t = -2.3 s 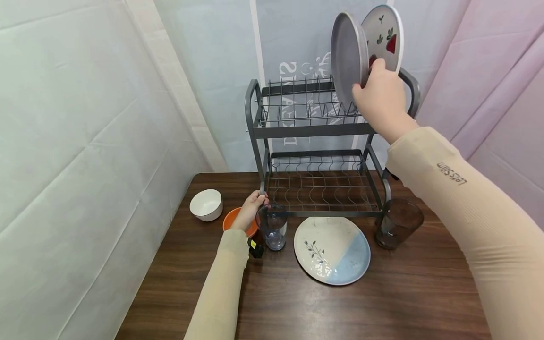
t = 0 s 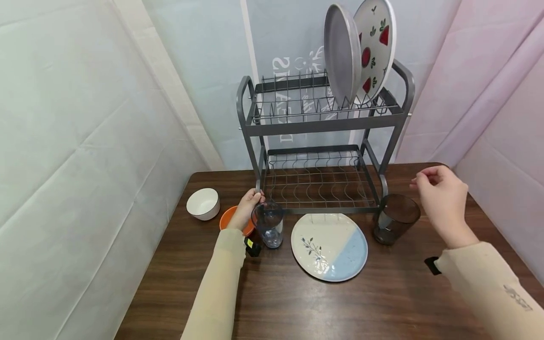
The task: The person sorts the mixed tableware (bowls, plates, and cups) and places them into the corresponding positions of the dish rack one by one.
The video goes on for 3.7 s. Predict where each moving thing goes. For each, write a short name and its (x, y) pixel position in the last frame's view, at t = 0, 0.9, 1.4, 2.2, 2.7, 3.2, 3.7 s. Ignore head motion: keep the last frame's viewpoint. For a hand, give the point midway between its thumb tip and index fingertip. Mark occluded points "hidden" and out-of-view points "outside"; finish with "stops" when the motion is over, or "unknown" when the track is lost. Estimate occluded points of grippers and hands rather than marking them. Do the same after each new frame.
right hand: (428, 173) (383, 239) (380, 257) (371, 260) (374, 262) (370, 260) (361, 260)

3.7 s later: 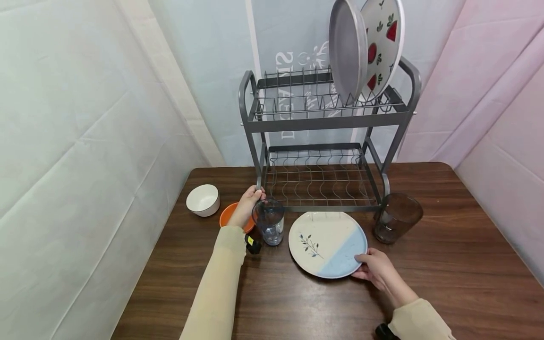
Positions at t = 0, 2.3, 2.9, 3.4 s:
cream and blue plate with leaf pattern: (328, 244) hidden hidden (324, 153)

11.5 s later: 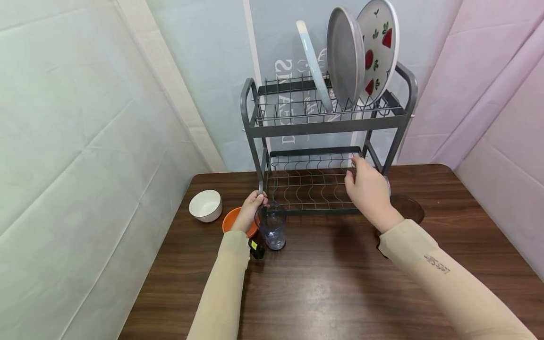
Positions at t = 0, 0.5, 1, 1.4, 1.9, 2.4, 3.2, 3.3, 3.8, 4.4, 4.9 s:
dark smoky tumbler: (407, 210) (407, 210) (407, 210) (398, 220) (398, 219) (398, 219) (391, 212) (387, 208) (362, 184) (348, 157) (343, 153)
right hand: (358, 163) (404, 180) (439, 219) (411, 231) (402, 236) (399, 235) (395, 224) (391, 220) (376, 197) (367, 167) (363, 146)

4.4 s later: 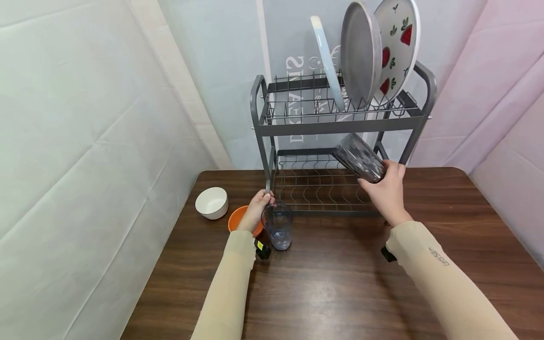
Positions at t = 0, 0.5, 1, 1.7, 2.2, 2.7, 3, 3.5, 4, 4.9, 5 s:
dark smoky tumbler: (360, 159) (354, 154) (350, 156) stops
left hand: (275, 196) (274, 196) (274, 196) (275, 195) (274, 195) (274, 196) (274, 196) (274, 196) (275, 196) (258, 197) (252, 201)
right hand: (378, 169) (375, 147) (364, 146) (358, 144) (356, 143) (358, 143) (365, 147) (400, 169) (397, 184) (402, 186) (402, 186)

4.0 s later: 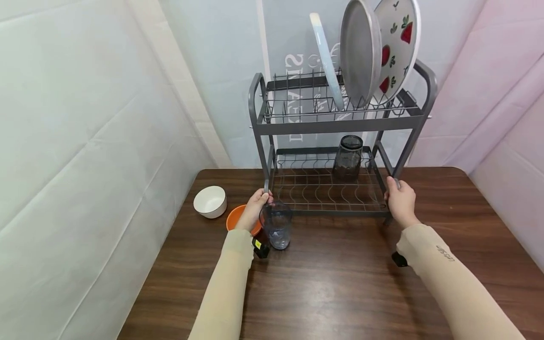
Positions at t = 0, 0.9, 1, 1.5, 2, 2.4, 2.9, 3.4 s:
left hand: (273, 195) (257, 196) (250, 200) (266, 224) (277, 228) (287, 238) stops

